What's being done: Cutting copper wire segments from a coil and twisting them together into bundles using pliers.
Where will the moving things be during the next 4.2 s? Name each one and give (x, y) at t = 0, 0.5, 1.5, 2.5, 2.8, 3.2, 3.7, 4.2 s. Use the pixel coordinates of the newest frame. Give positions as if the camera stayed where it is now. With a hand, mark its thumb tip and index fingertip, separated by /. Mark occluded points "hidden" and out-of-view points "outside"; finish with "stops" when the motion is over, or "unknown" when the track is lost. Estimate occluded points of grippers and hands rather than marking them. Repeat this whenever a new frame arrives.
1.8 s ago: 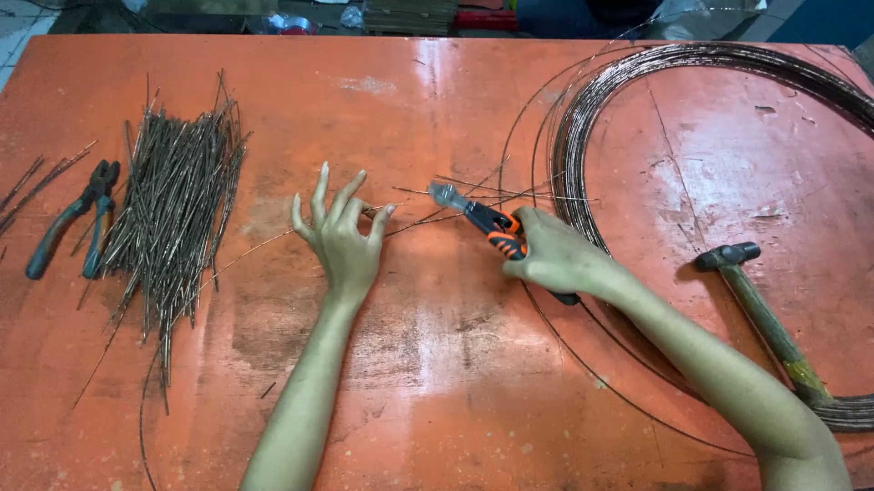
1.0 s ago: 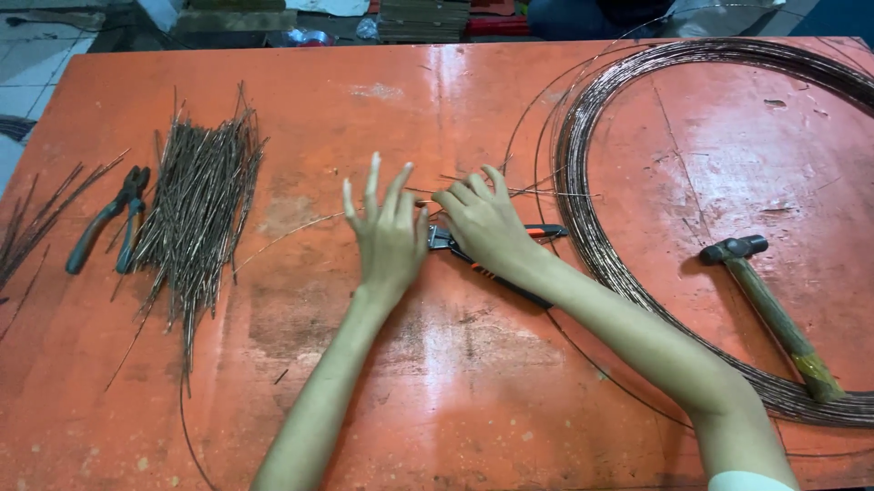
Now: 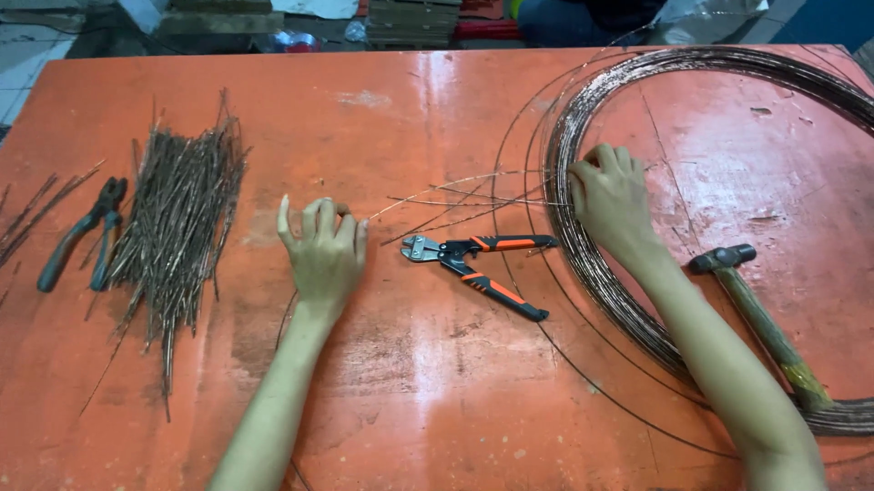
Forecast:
long curved copper wire: (373, 217) (368, 218) (371, 220) (380, 192) (390, 195) (388, 198) (368, 191) (372, 196)
short copper wire segment: (481, 195) (481, 195) hidden hidden hidden hidden (434, 153) (441, 181)
left hand: (365, 217)/(348, 229) (360, 222)/(348, 236) (365, 229)/(359, 233) (372, 195)/(366, 198) (381, 202)/(372, 209) (383, 200)/(375, 209) (364, 195)/(360, 202) (364, 198)/(364, 206)
right hand: (571, 178)/(573, 173) (541, 216)/(552, 203) (517, 142)/(514, 146) (492, 155)/(485, 157) (495, 152)/(491, 155) (497, 143)/(495, 148) (503, 146)/(491, 147) (492, 148)/(483, 156)

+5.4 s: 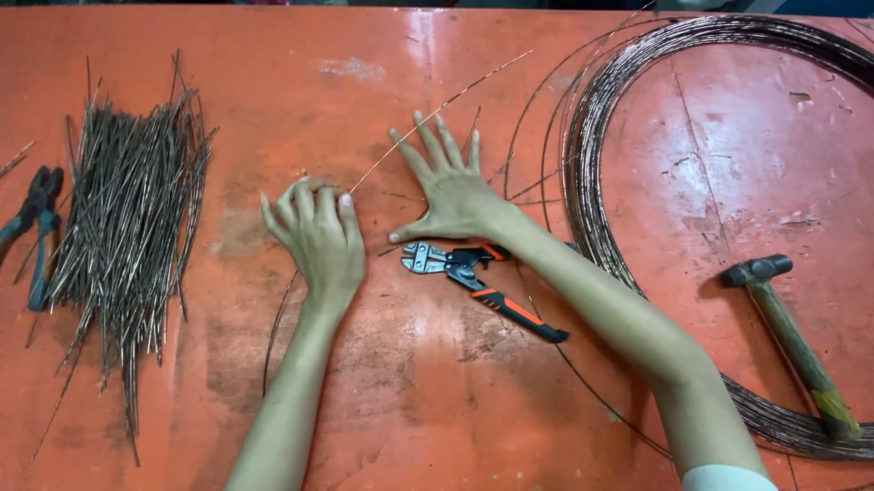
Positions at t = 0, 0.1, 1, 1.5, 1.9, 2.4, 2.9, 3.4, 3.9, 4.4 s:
short copper wire segment: hidden hidden (467, 134) (453, 180) (450, 176) stops
short copper wire segment: (403, 196) (403, 196) (403, 196) (403, 196) (403, 196) (454, 213) (452, 210) (421, 151) (432, 148) (432, 145)
left hand: (346, 196)/(345, 202) (346, 196)/(344, 201) (351, 200)/(346, 202) (354, 207)/(349, 206) (353, 204)/(348, 202) (350, 204)/(346, 203) (354, 204)/(349, 206) (362, 201)/(357, 204) stops
right hand: (386, 248)/(391, 133) (391, 247)/(386, 139) (438, 195)/(417, 159) (483, 158)/(486, 153) (474, 172)/(471, 158) (472, 210)/(470, 194) (467, 191)/(463, 182) (439, 134)/(440, 139) (450, 129)/(450, 136) (443, 131)/(445, 134)

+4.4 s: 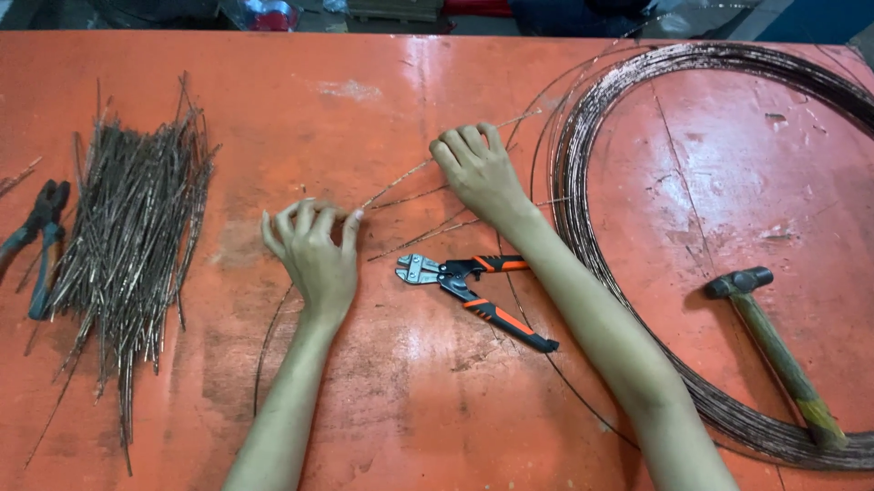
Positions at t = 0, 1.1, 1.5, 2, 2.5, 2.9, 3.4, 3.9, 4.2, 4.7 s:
orange and black bolt cutters: (462, 278) (462, 278) (462, 278) (462, 278) (462, 278) (462, 278) (462, 279) (455, 256) (437, 255) (433, 266)
short copper wire segment: (427, 162) (425, 165) (423, 165) (424, 164) (476, 201) stops
left hand: (360, 213)/(343, 222) (361, 213)/(344, 222) (360, 210)/(342, 223) (359, 211)/(341, 226) (359, 211)/(343, 222) (365, 212)/(351, 228) (365, 212)/(352, 230) (363, 214)/(349, 233) (363, 213)/(349, 233) (369, 217)/(356, 236)
right hand: (439, 150)/(441, 152) (440, 144)/(444, 152) (440, 144)/(442, 153) (441, 145)/(442, 152) (504, 188)/(495, 171) (504, 364)/(512, 256) (506, 346)/(515, 264) (475, 312)/(470, 284) (454, 312)/(449, 299) (435, 323)/(440, 306)

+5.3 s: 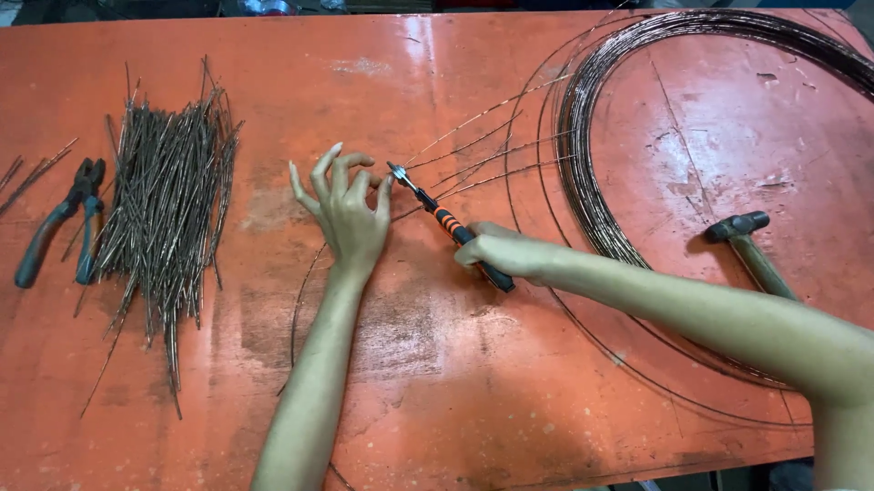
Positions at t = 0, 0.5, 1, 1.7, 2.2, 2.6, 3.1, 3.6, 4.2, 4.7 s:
orange and black bolt cutters: (449, 224) (446, 227) (458, 245) (458, 234) (466, 237) (484, 227) (489, 246) stops
long curved copper wire: (388, 176) (385, 179) (319, 273) (322, 262) (325, 264) (324, 264) (327, 268) (341, 263) (413, 237) (457, 234)
left hand: (392, 174)/(380, 191) (390, 174)/(378, 187) (414, 201)/(398, 203) (406, 192)/(390, 198) (413, 197)/(396, 204) (402, 187)/(388, 201) (394, 198)/(392, 199) (414, 187)/(415, 188) (423, 277)/(407, 253) (428, 272)/(448, 257)
right hand: (471, 266)/(464, 238) (465, 269)/(463, 263) (468, 287)/(477, 291) (468, 276)/(468, 275) (478, 284)/(477, 281) (498, 269)/(498, 236) (491, 274)/(500, 205) (430, 177)/(430, 168) (517, 117)/(522, 111) (494, 152)/(468, 124)

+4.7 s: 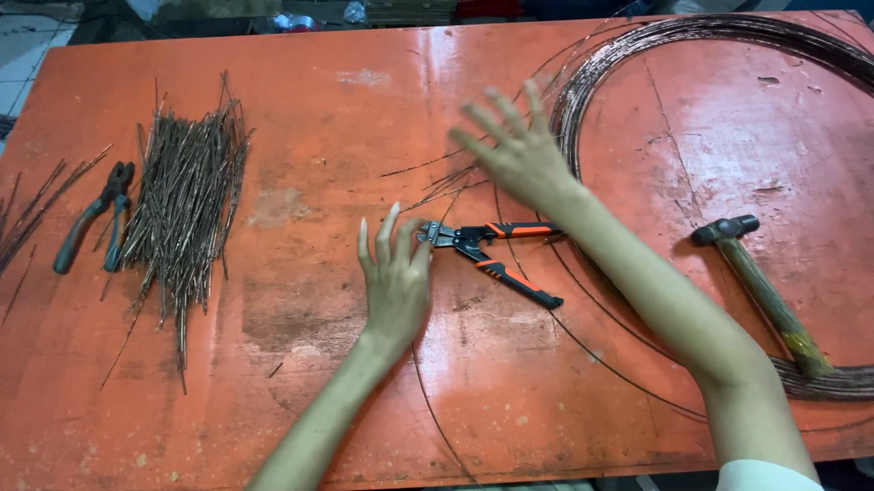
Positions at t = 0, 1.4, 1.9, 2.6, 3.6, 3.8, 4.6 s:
long curved copper wire: (437, 229) (392, 195) (393, 196) (401, 195) stops
short copper wire segment: (462, 173) (462, 173) (468, 168) (461, 146) (465, 138) stops
left hand: (409, 264)/(427, 251) (379, 206)/(383, 205) (375, 209)/(384, 203) (384, 207)/(391, 207) stops
right hand: (478, 154)/(450, 127) (492, 128)/(482, 114) (482, 163)/(482, 156) (473, 130)/(473, 140) (479, 128)/(477, 132) stops

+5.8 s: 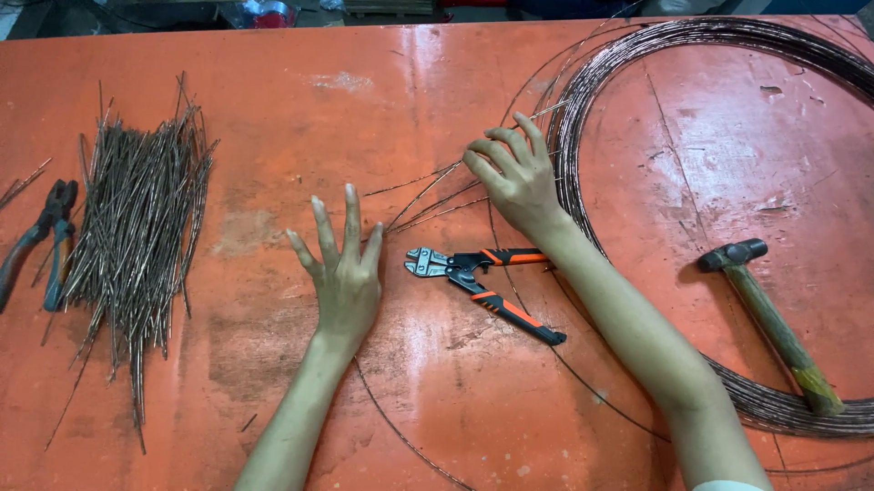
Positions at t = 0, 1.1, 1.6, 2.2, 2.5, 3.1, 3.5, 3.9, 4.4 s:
short copper wire segment: (455, 166) (459, 165) (458, 166) (475, 186) stops
right hand: (471, 149)/(469, 156) (481, 147)/(471, 156) (485, 146)/(469, 155) (497, 143)/(494, 151) (496, 225)/(506, 184) (495, 322)/(512, 264) (502, 286)/(491, 285) (483, 294)/(475, 288) (476, 298)/(470, 295)

